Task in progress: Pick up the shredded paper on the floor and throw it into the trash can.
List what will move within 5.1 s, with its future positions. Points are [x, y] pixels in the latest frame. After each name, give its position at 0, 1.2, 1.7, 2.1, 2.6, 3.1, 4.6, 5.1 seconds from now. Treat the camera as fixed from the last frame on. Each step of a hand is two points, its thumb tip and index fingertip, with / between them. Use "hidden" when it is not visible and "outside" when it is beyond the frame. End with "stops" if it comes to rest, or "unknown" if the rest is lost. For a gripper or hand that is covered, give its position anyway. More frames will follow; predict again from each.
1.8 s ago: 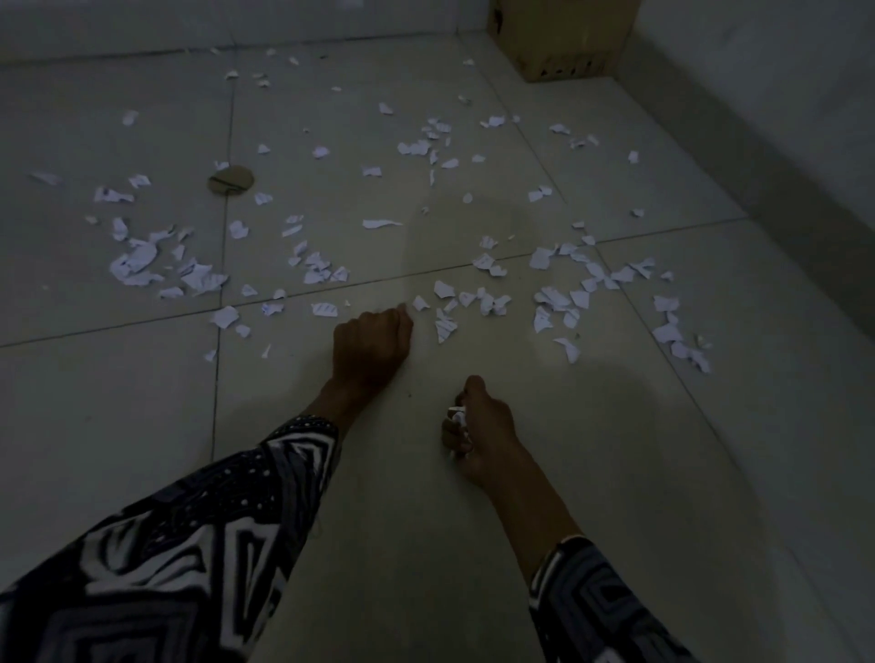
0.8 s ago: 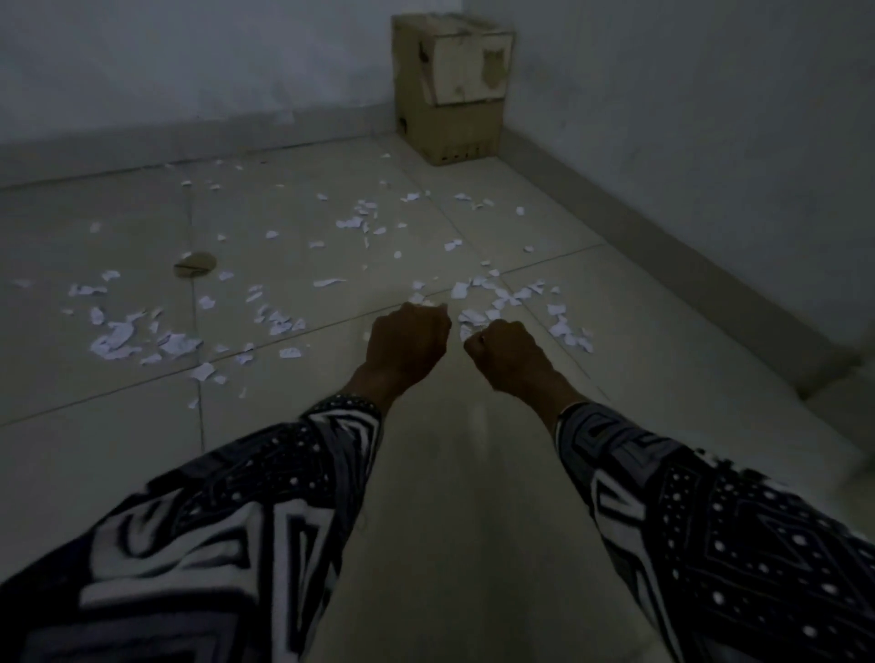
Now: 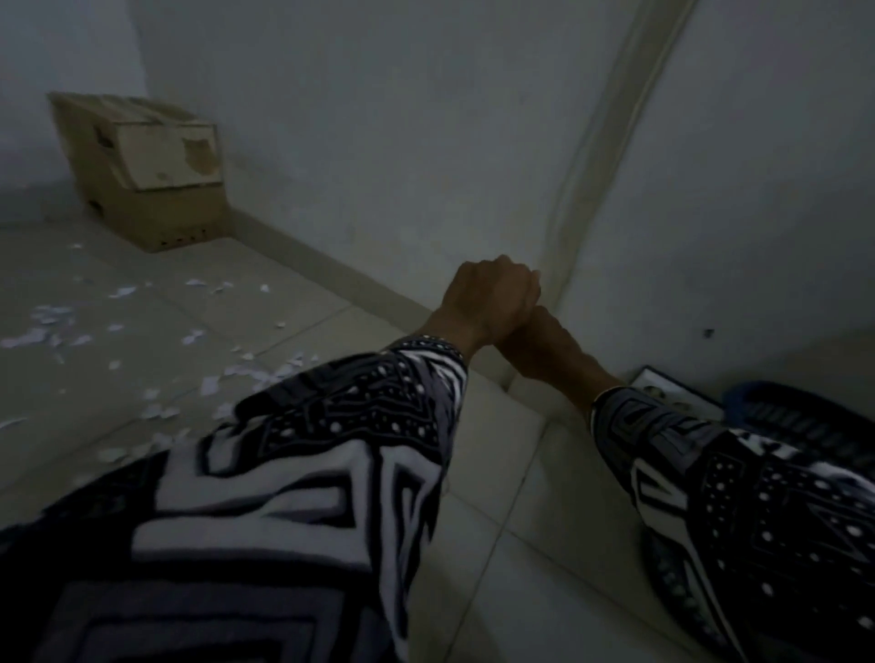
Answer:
left hand: [533, 270]/[510, 292] outside [871, 402]/[856, 401] outside outside outside/[853, 465] [871, 458]/[842, 462] outside/[842, 460]
right hand: [506, 329]/[508, 348] [855, 403]/[857, 419] [868, 455]/outside outside outside outside outside [863, 471]/[869, 485]

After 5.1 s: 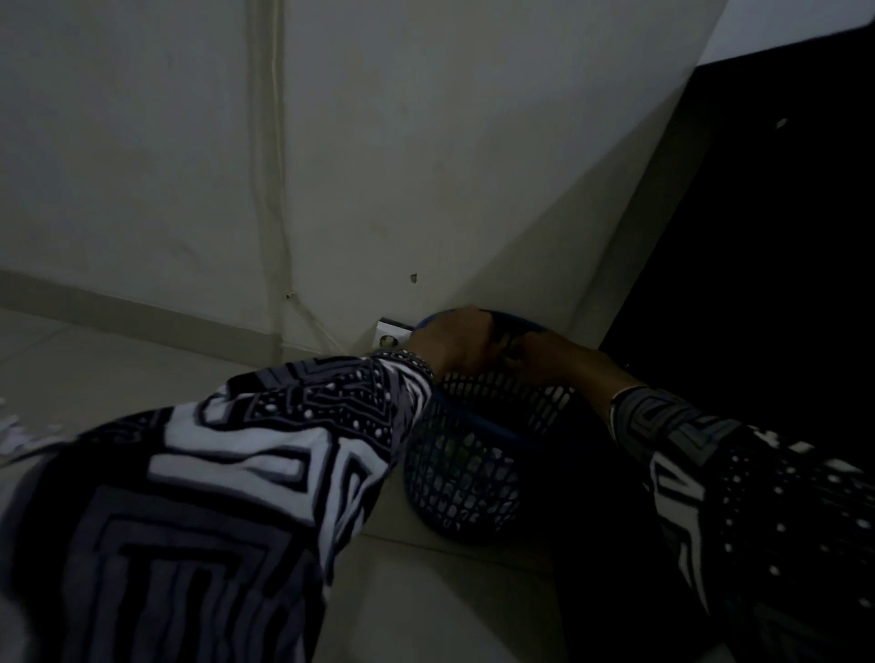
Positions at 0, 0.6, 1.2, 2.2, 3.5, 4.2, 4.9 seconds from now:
left hand: [495, 344]/[473, 355] [448, 307]/[440, 282] [173, 282]/[175, 241] [146, 417]/[148, 399] [403, 354]/[410, 322] [380, 341]/[379, 302] outside/[4, 333]
right hand: [497, 359]/[512, 369] [452, 305]/[451, 308] [206, 284]/[218, 276] [231, 538]/[246, 514] [442, 321]/[463, 315] [393, 310]/[394, 310] [24, 345]/[45, 332]

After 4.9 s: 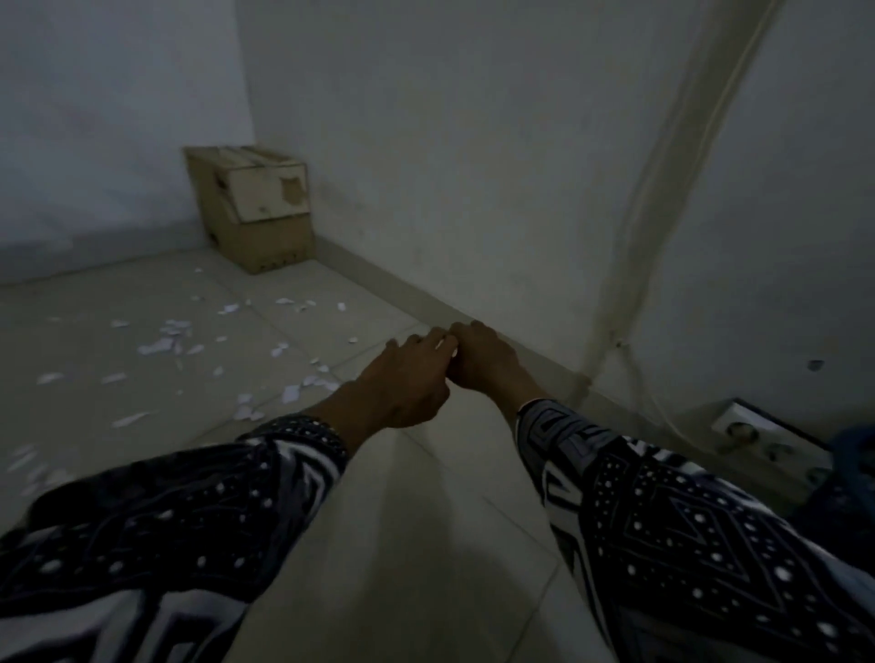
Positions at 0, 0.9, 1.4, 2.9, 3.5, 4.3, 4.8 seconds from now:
pile of white paper scraps: [312, 383] [312, 383] [312, 383] [324, 385] [319, 393] [327, 397] [327, 397]
left hand: [444, 376]/[451, 348] [349, 443]/[338, 396] [343, 416]/[327, 384] [319, 403]/[313, 392] [295, 393]/[281, 384] [298, 390]/[285, 378] [300, 391]/[287, 377]
right hand: [446, 355]/[453, 346] [375, 410]/[394, 378] [357, 369]/[375, 349] [327, 369]/[327, 359] [306, 384]/[295, 376] [291, 383]/[283, 381] [292, 382]/[281, 379]

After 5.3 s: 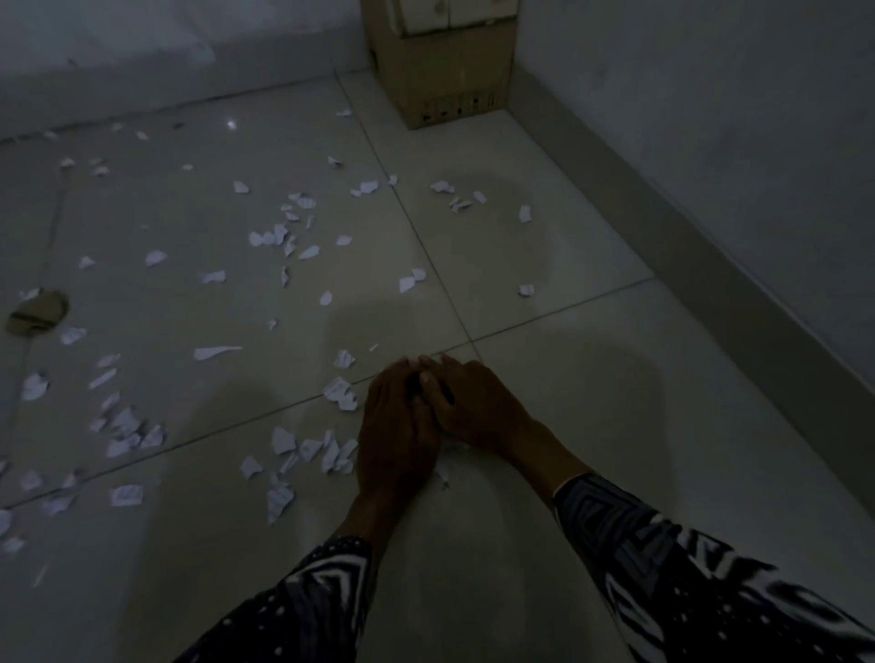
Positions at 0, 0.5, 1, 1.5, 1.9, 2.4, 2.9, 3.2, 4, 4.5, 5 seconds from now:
pile of white paper scraps: [454, 428] [449, 425] [443, 469] [443, 437] [443, 450] [482, 488] [489, 506] [455, 495] [488, 494] [496, 494] [514, 514]
bunch of torn white paper: [309, 446] [309, 446] [309, 446] [309, 446] [309, 446] [309, 446] [309, 446] [317, 445] [393, 375] [483, 414] [489, 413]
left hand: [418, 391]/[420, 364] [433, 401]/[435, 388] [408, 534]/[387, 461] [433, 515]/[403, 447] [429, 515]/[397, 451] [401, 549]/[380, 502] [354, 571]/[309, 495] [310, 541]/[252, 460] [411, 434]/[394, 349] [492, 446]/[491, 373] [468, 444]/[465, 421]
right hand: [424, 379]/[419, 356] [463, 441]/[460, 400] [499, 493]/[520, 454] [418, 453]/[461, 384] [448, 441]/[466, 445] [477, 482]/[479, 523] [488, 495]/[488, 550] [456, 488]/[455, 534] [480, 492]/[486, 515] [489, 488]/[487, 518] [509, 505]/[495, 542]

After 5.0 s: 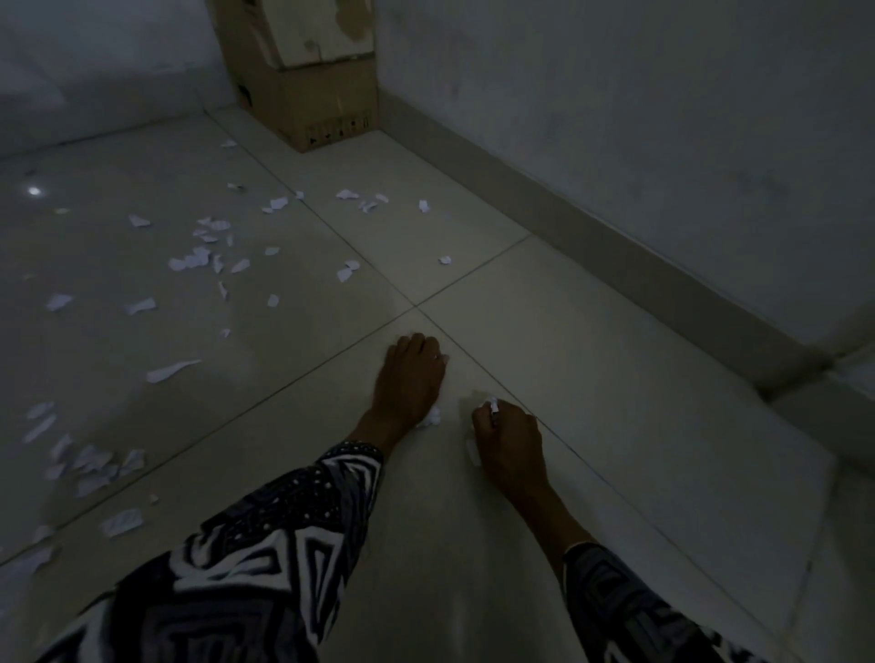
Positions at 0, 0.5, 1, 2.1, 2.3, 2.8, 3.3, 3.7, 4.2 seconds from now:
pile of white paper scraps: [494, 407] [555, 427] [561, 420] [561, 429] [566, 420] [601, 436] [628, 430] [764, 361] outside
bunch of torn white paper: [444, 360] [412, 355] hidden hidden hidden hidden hidden hidden hidden
white paper scrap: [473, 451] [473, 451] [473, 451] [473, 451] [473, 451] [506, 473] [540, 494] [707, 349] outside
left hand: [439, 380]/[431, 363] [413, 354]/[413, 389] [385, 378]/[382, 407] [435, 447]/[432, 391] [472, 464]/[476, 421] [527, 504]/[516, 457] [500, 467]/[493, 418] [643, 312]/[605, 288] outside
right hand: [487, 405]/[485, 437] [544, 425]/[548, 457] [548, 412]/[557, 452] [550, 426]/[556, 462] [555, 417]/[558, 455] [588, 435]/[599, 473] [614, 428]/[624, 470] [746, 366]/[777, 415] outside

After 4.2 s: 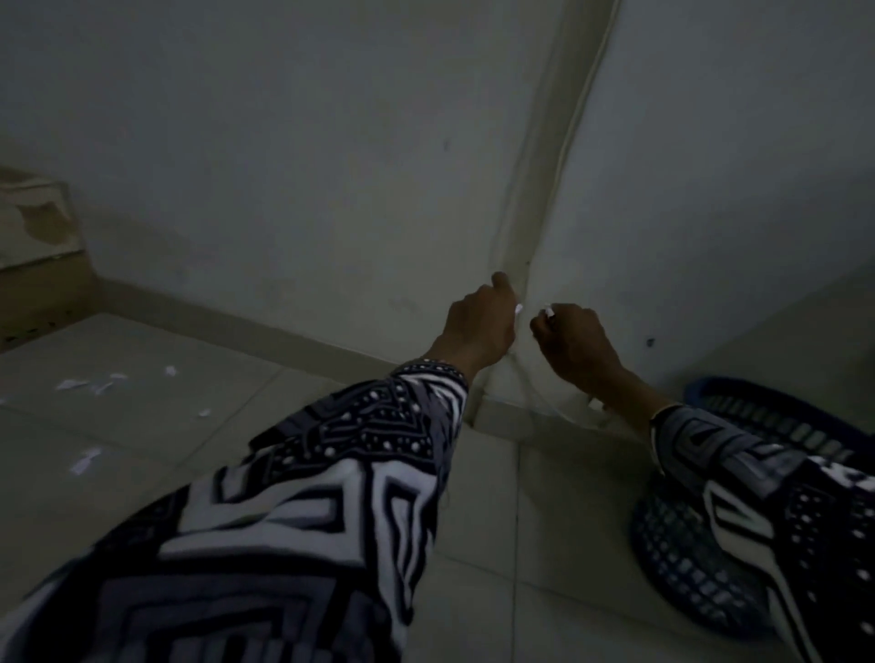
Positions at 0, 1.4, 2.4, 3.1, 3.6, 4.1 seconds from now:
pile of white paper scraps: [548, 313] outside hidden hidden hidden hidden
white paper scrap: [518, 310] [851, 445] hidden hidden hidden hidden
left hand: [515, 303]/[497, 294] [839, 427]/[815, 415] [807, 430]/[789, 424] [802, 429]/[786, 427] [803, 425]/[788, 428] [737, 375]/[728, 346]
right hand: [540, 317]/[550, 344] [857, 433]/[854, 457] [854, 426]/[871, 468] [837, 417]/[872, 458] [808, 421]/[804, 403] [732, 373]/[731, 332]

